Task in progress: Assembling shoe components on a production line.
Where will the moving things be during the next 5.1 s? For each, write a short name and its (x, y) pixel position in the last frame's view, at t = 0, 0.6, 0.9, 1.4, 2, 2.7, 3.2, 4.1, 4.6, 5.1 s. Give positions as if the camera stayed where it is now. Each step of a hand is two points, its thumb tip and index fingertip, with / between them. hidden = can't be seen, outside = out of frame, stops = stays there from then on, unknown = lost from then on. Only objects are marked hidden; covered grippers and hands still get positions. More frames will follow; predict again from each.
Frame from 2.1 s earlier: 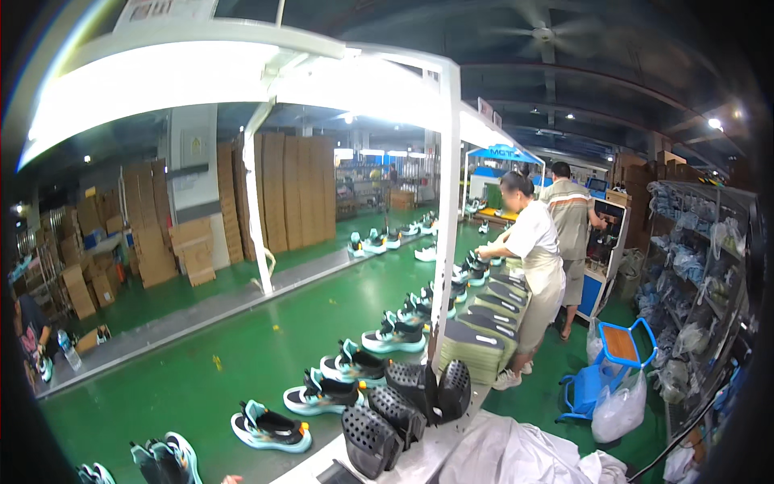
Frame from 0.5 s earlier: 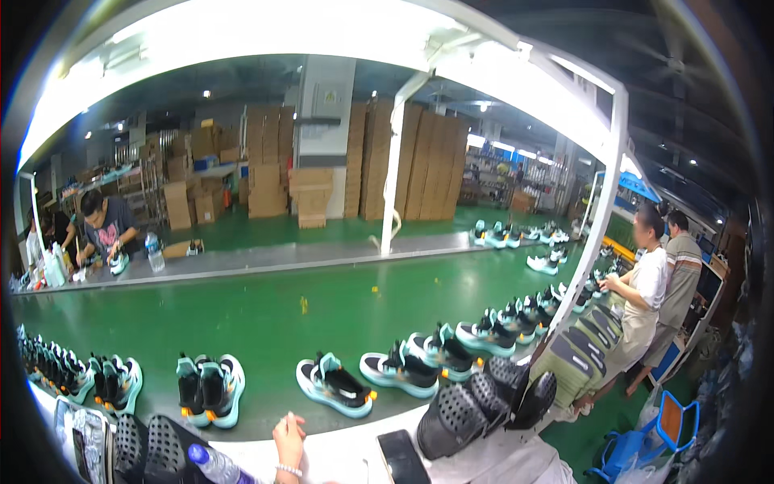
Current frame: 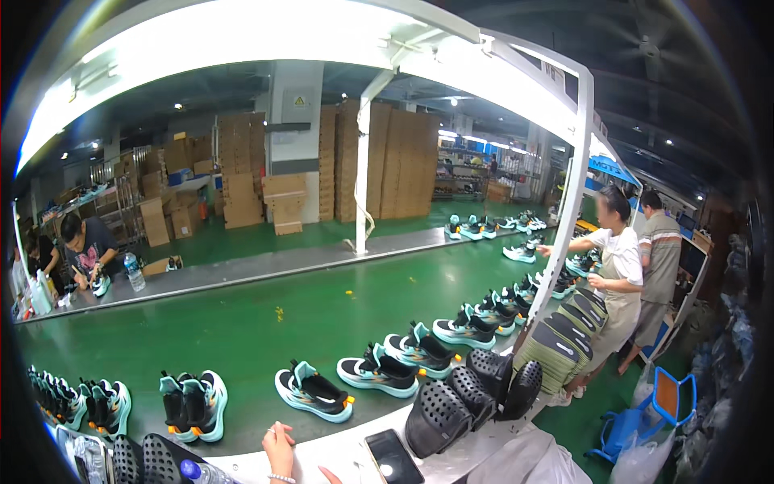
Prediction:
black and turquoise sneaker: (314, 392) (314, 392) (314, 392) (314, 392) (323, 391) (299, 398) (301, 396) (276, 402) (275, 398) (284, 394)
black perforated shoe insert: hidden hidden hidden hidden hidden hidden hidden (341, 392) (295, 388) hidden
left hand: (277, 422)/(291, 431) (275, 417)/(288, 424) (273, 419)/(286, 426) (283, 416)/(287, 412) (315, 416)/(316, 406) (301, 400)/(295, 390) (310, 405)/(306, 406) (308, 422)/(299, 413) (317, 428)/(303, 419) (306, 428)/(299, 416)
right hand: outside/(322, 473) outside/(324, 466) outside/(327, 466) outside/(331, 464) outside (421, 478)/(430, 459) (450, 456)/(446, 451) (354, 414)/(375, 398) (289, 400)/(304, 401) (291, 398)/(299, 388)

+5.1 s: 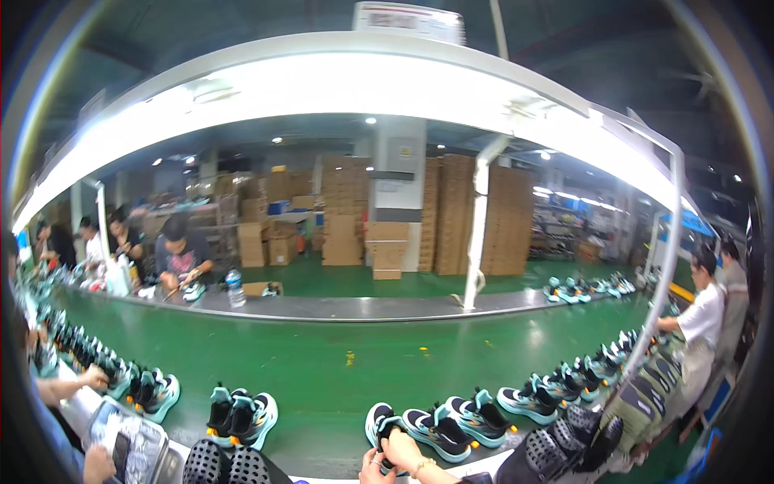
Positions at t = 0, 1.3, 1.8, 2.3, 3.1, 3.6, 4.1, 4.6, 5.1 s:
black and turquoise sneaker: (385, 433) (367, 432) stops
black and turquoise sneaker: (437, 433) (391, 433) (401, 432) (400, 433) (386, 432) (384, 433) (363, 428) stops
black and turquoise sneaker: (479, 419) (479, 419) (479, 419) (479, 419) (479, 419) (479, 419) (479, 419) (404, 425) (410, 432)
black perforated shoe insert: hidden (548, 441) (564, 429) (406, 444) (386, 426) hidden hidden hidden hidden
left hand: (392, 467)/(388, 455) (414, 457)/(394, 446) (414, 461)/(401, 454) (410, 473)/(395, 453) (398, 473)/(387, 458) (372, 461)/(361, 444) (359, 452)/(343, 433) (442, 451)/(432, 437) (436, 457)/(422, 447)
right hand: (384, 438)/(392, 431) (545, 454)/(558, 440) (558, 449)/(580, 429) (406, 449)/(426, 438) (383, 433)/(386, 433) (458, 462)/(460, 440) (532, 454)/(537, 447) (529, 454)/(532, 450) (533, 459)/(536, 455)

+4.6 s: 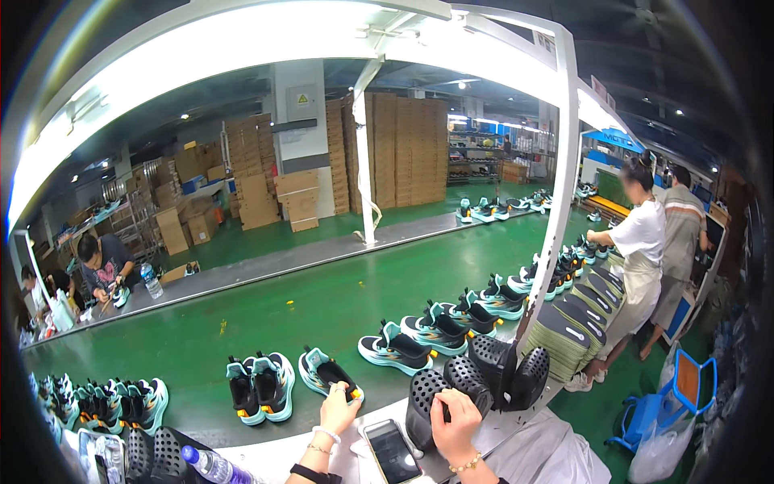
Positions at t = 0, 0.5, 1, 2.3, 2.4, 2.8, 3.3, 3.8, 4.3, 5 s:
black and turquoise sneaker: (329, 375) (336, 381) (332, 380) (321, 384) (320, 385) (318, 385) (307, 386) (279, 394) stops
black and turquoise sneaker: (394, 350) (394, 350) (394, 350) (394, 350) (394, 350) (394, 350) (394, 350) (394, 350) (353, 365) (309, 387)
black perforated shoe insert: hidden (466, 381) (469, 379) (323, 376) (323, 375) hidden hidden hidden hidden hidden
left hand: (359, 400)/(346, 386) (357, 406)/(344, 397) (362, 405)/(344, 405) (336, 420)/(327, 408) (336, 420)/(327, 407) (325, 413)/(311, 396) (317, 413)/(298, 394) (357, 399)/(346, 371) (372, 398)/(368, 371) (337, 407)/(326, 394)
right hand: (437, 401)/(439, 397) (443, 407)/(445, 403) (447, 408)/(468, 390) (320, 383)/(325, 386) (320, 383)/(325, 385) (320, 422)/(324, 407) (464, 398)/(474, 386) (462, 397)/(469, 391) (467, 398)/(474, 392) (466, 398)/(478, 383)

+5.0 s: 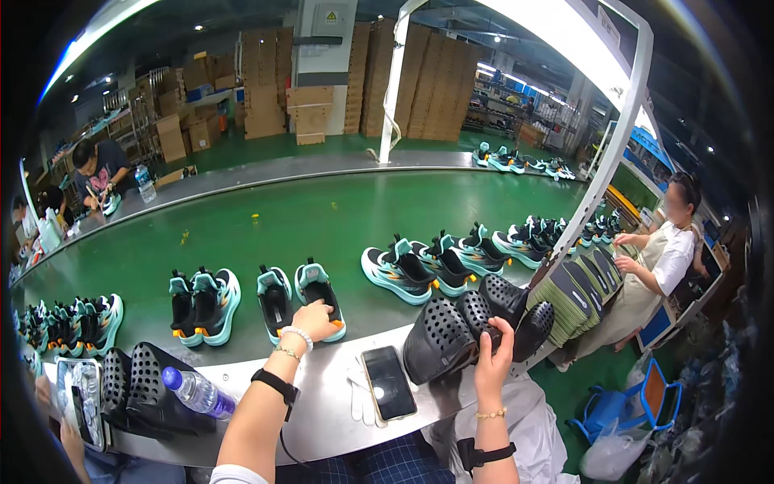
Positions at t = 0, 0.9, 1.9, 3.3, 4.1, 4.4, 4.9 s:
black and turquoise sneaker: (319, 300) (295, 302) (281, 299) (287, 300) (304, 290) stops
black perforated shoe insert: (478, 316) (356, 308) (308, 294) hidden hidden hidden hidden
left hand: (340, 326)/(328, 310) (329, 341)/(317, 317) (327, 339)/(313, 326) (307, 336)/(289, 317) (294, 334)/(277, 315) (289, 324)/(269, 312) (281, 321)/(266, 309)
right hand: (483, 333)/(494, 321) (369, 329)/(395, 309) (305, 308)/(313, 307) (335, 427)/(333, 423) (334, 427)/(331, 421) (335, 427)/(334, 421) (338, 419)/(335, 415)

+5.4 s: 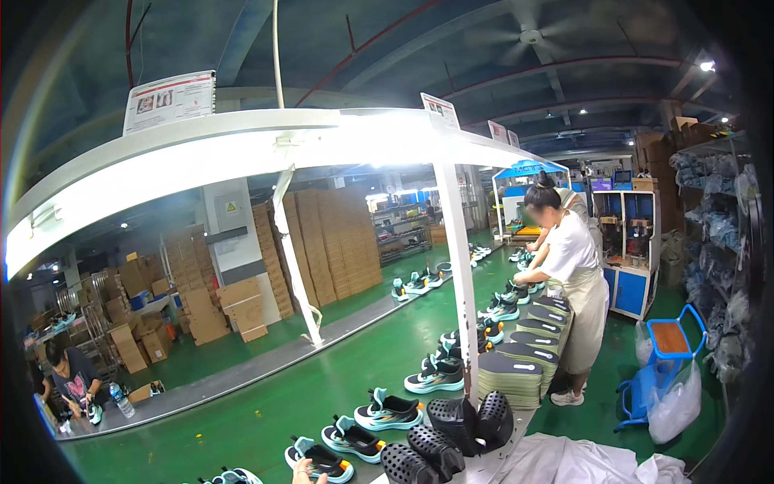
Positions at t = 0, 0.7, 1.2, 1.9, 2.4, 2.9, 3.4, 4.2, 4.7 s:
black and turquoise sneaker: (319, 460) (326, 466) (320, 469) (304, 475) (301, 477) (296, 479) (290, 481) (281, 483) (279, 483)
black perforated shoe insert: hidden hidden (429, 445) (429, 445) (433, 439) (316, 479) (296, 471) hidden hidden
left hand: (325, 475)/(308, 459) outside/(328, 474) outside outside/(324, 483) outside outside outside outside outside
right hand: outside outside outside (417, 461)/(428, 444) (422, 472)/(449, 455) (318, 483)/(343, 472) (300, 483)/(307, 483) outside (433, 458)/(439, 442)

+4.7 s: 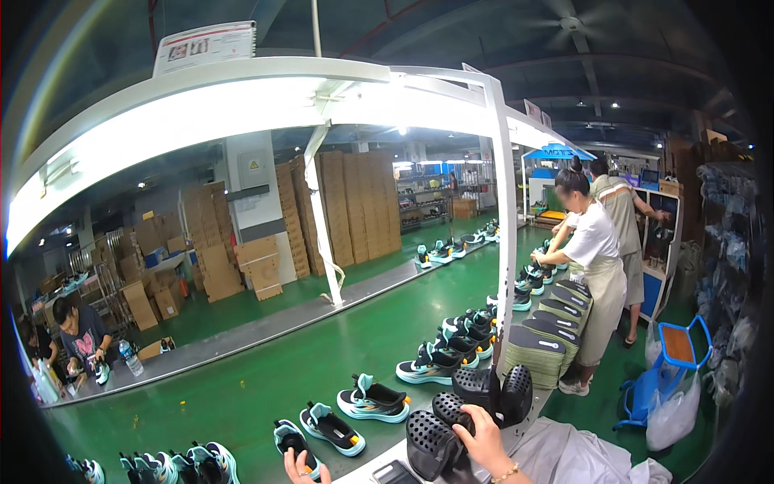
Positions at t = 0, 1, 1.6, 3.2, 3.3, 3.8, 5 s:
black and turquoise sneaker: (296, 448) (264, 458) stops
black and turquoise sneaker: (333, 428) (318, 445) (316, 443) (294, 450) (292, 451) (286, 453) (272, 454)
black perforated shoe insert: (452, 411) (454, 417) (455, 384) hidden hidden hidden hidden
left hand: (318, 465)/(304, 452) (348, 461)/(330, 451) (344, 464)/(329, 449) (315, 474)/(304, 466) (311, 474)/(297, 464) (301, 477)/(285, 469) (291, 476)/(273, 470)
right hand: (456, 427)/(464, 410) (457, 436)/(472, 410) (466, 410)/(480, 383) outside outside outside outside

